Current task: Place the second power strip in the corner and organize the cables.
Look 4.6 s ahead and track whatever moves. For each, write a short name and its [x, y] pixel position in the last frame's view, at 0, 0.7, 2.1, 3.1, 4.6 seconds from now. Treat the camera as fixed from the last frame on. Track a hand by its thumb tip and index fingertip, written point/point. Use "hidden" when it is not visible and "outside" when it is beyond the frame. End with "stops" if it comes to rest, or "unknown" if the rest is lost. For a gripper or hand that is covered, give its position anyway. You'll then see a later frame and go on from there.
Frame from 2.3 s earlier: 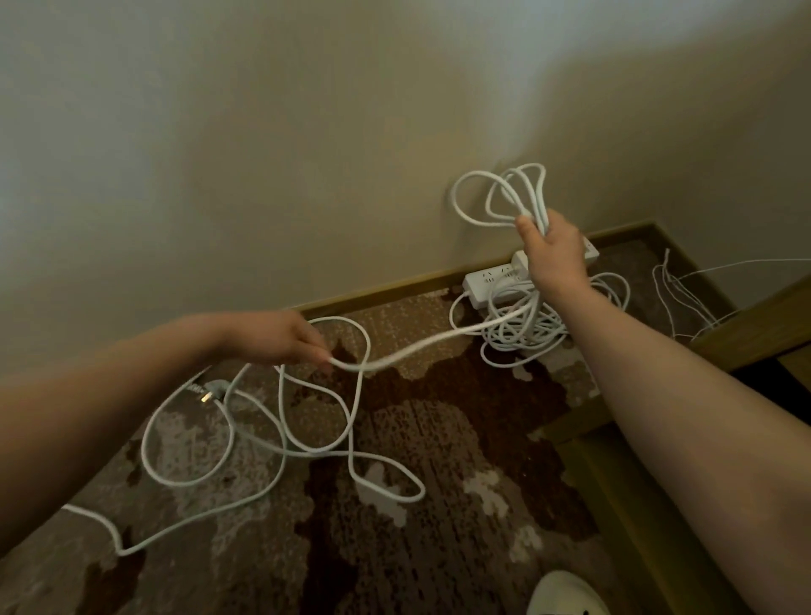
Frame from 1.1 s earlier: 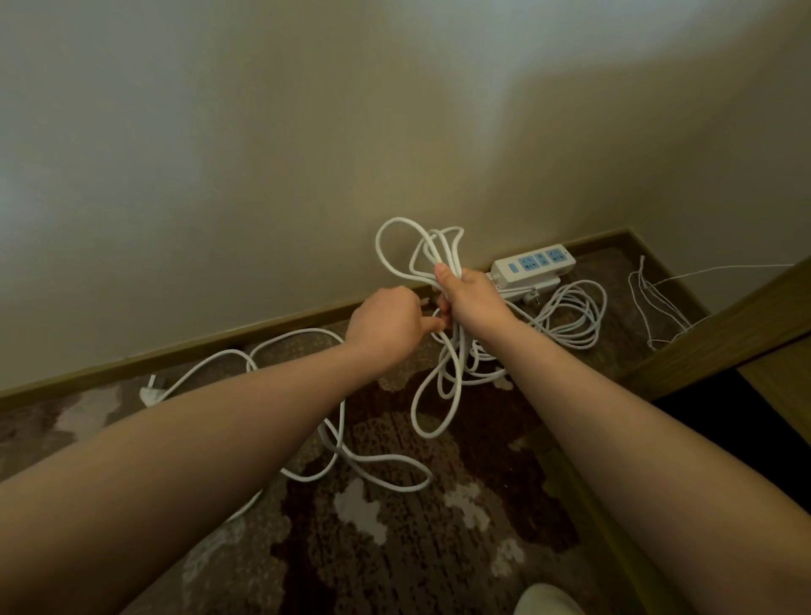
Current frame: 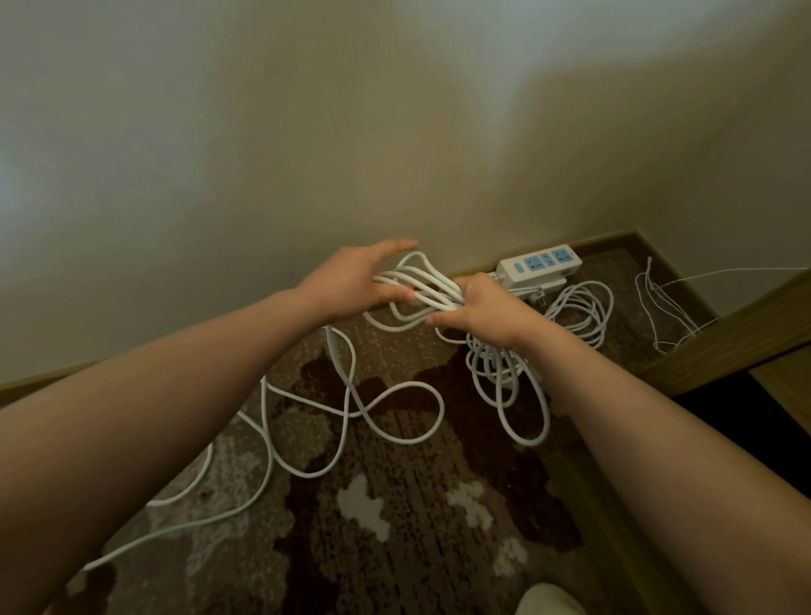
white power cable with plug: [449, 298] [443, 295] [433, 287] [470, 273] [475, 277]
left hand: [419, 301]/[419, 239] [412, 319]/[419, 250] [403, 288]/[389, 279] [329, 274]/[337, 291] [455, 327]/[462, 346]
right hand: [423, 320]/[434, 315] [424, 320]/[438, 316] [419, 301]/[414, 276] [472, 246]/[465, 283] [457, 264]/[456, 270]

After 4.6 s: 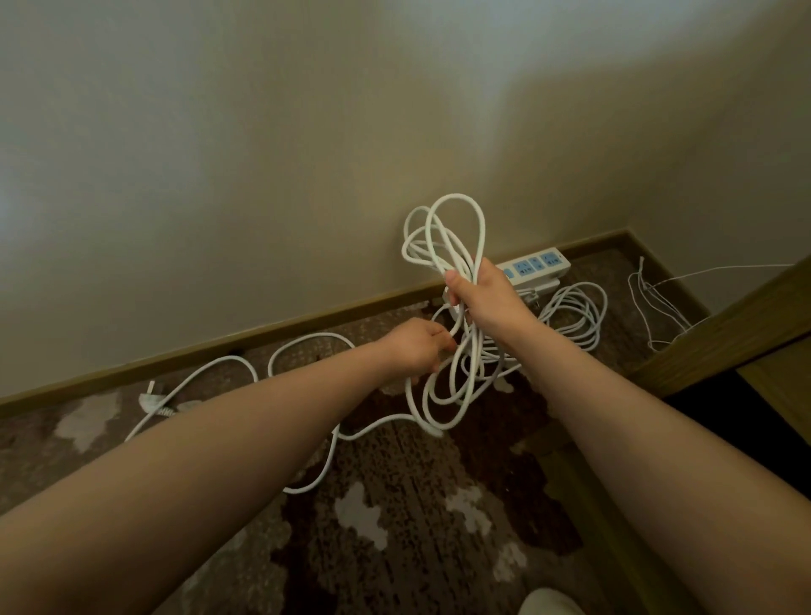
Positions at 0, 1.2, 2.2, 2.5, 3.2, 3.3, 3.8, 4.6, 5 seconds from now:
white power cable with plug: [466, 281] [512, 257] [483, 260] [493, 258] [463, 285] [467, 281] [460, 299] [462, 304] [462, 294]
left hand: [447, 332]/[455, 350] [358, 304]/[364, 318] [280, 320]/[285, 331] [316, 352]/[320, 358] [459, 353]/[440, 354] [459, 353]/[431, 348] [447, 304]/[422, 304] [449, 295]/[445, 303] [412, 285]/[410, 243]
right hand: [448, 269]/[448, 275] [499, 235]/[500, 235] [473, 253]/[482, 241] [478, 251]/[481, 237] [440, 279]/[441, 287] [444, 275]/[442, 280] [437, 287]/[433, 297] [440, 276]/[429, 289] [440, 275]/[450, 302]

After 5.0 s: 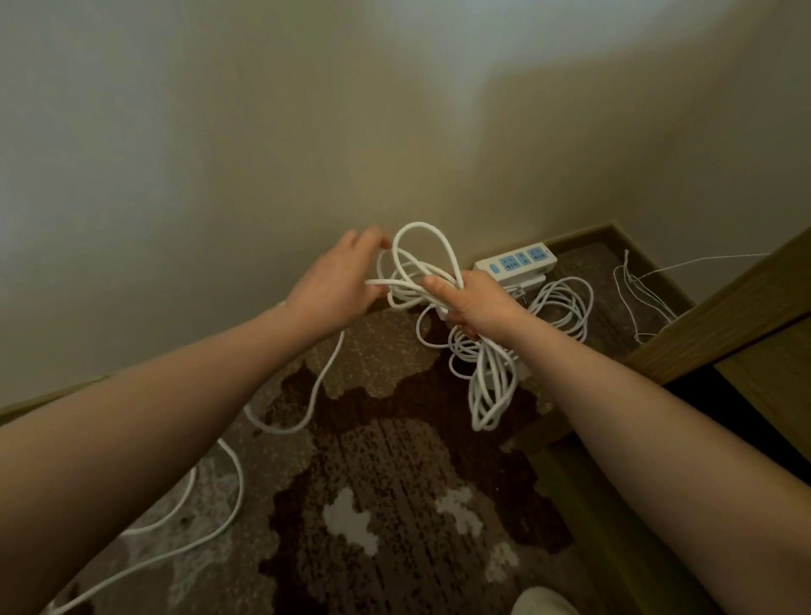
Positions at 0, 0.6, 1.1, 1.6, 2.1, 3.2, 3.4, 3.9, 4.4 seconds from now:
white power cable with plug: [444, 294] [425, 326] [429, 315] [428, 312] [431, 316] [427, 308] [419, 316] [424, 295] [480, 261]
left hand: [392, 287]/[388, 244] [405, 346]/[402, 310] [389, 324]/[377, 320] [397, 340]/[400, 327] [394, 361]/[395, 348] [394, 321]/[386, 315] [390, 325]/[385, 313] [388, 306]/[389, 287] [349, 309]/[347, 318]
right hand: [421, 276]/[432, 303] [429, 348]/[416, 339] [449, 325]/[430, 319] [426, 326]/[421, 310] [426, 329]/[432, 325] [423, 329]/[421, 317] [405, 334]/[408, 329] [403, 310]/[422, 313] [460, 253]/[467, 278]

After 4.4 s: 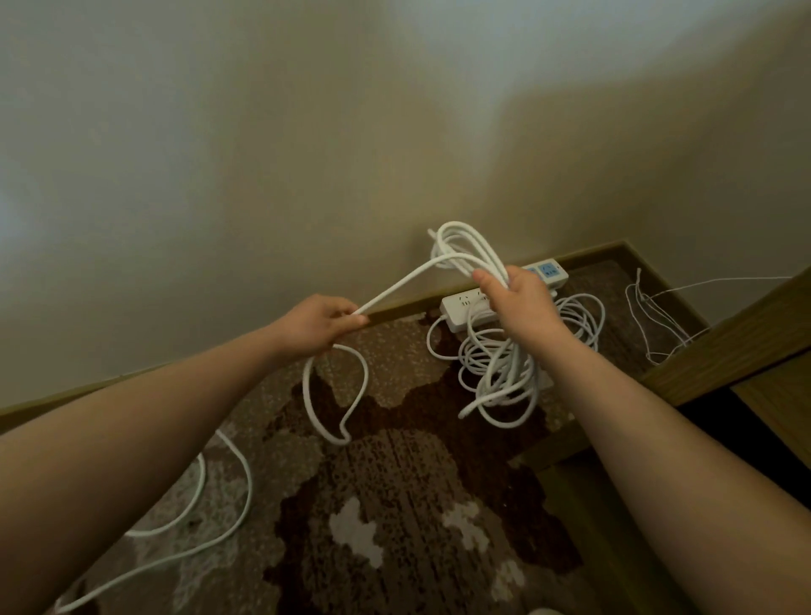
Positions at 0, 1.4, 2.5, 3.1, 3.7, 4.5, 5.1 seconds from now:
white power cable with plug: [494, 275] [489, 287] [523, 263] [542, 265] [491, 286] [468, 316] [459, 308]
left hand: [363, 318]/[362, 327] [444, 328]/[457, 330] [404, 345]/[420, 334] [264, 358]/[272, 357] [436, 377]/[430, 377] [460, 320]/[435, 310] [426, 291]/[413, 277]
right hand: [475, 267]/[481, 291] [455, 287]/[466, 295] [499, 250]/[502, 260] [518, 250]/[526, 257] [469, 281]/[477, 278] [446, 282]/[449, 321] [426, 309]/[451, 331]

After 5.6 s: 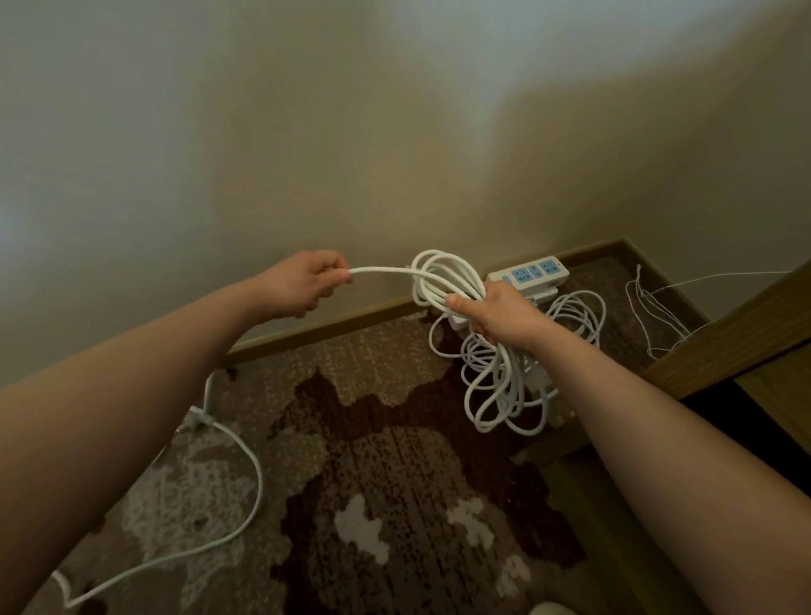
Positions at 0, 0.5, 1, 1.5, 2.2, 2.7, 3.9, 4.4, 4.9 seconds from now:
white power cable with plug: [471, 297] [513, 271] [499, 286] [485, 291] [499, 282] [513, 274] [529, 266] [475, 290] [478, 320]
left hand: [347, 271]/[349, 286] [298, 282]/[305, 288] [380, 246]/[381, 261] [423, 316]/[426, 322] [449, 327]/[464, 346] [418, 327]/[428, 350] [280, 350]/[285, 358] [422, 321]/[413, 329] [477, 326]/[464, 321]
right hand: [446, 295]/[468, 317] [492, 255]/[499, 282] [487, 264]/[487, 302] [452, 285]/[471, 293] [474, 276]/[480, 287] [492, 258]/[493, 269] [513, 255]/[525, 254] [447, 295]/[463, 305] [446, 297]/[445, 313]

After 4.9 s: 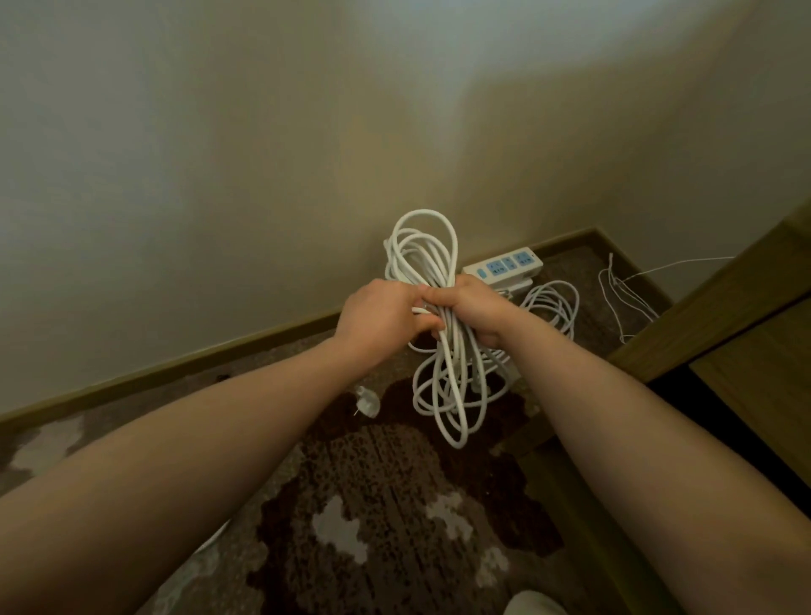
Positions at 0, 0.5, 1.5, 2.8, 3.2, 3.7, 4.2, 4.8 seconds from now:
white power cable with plug: [447, 314] [444, 318] [428, 333] [426, 315] [425, 308] [426, 319] [454, 268] [416, 321]
left hand: [446, 321]/[433, 316] [451, 311]/[410, 315] [397, 336]/[436, 268] [382, 317]/[382, 308] [384, 321]/[391, 278] [378, 293]/[381, 295] [357, 291]/[373, 285] [381, 264]/[369, 261]
right hand: [415, 293]/[415, 309] [418, 273]/[421, 317] [417, 348]/[419, 343] [425, 333]/[418, 320] [409, 321]/[418, 320] [413, 324]/[421, 325] [442, 259]/[433, 267] [411, 312]/[408, 310]

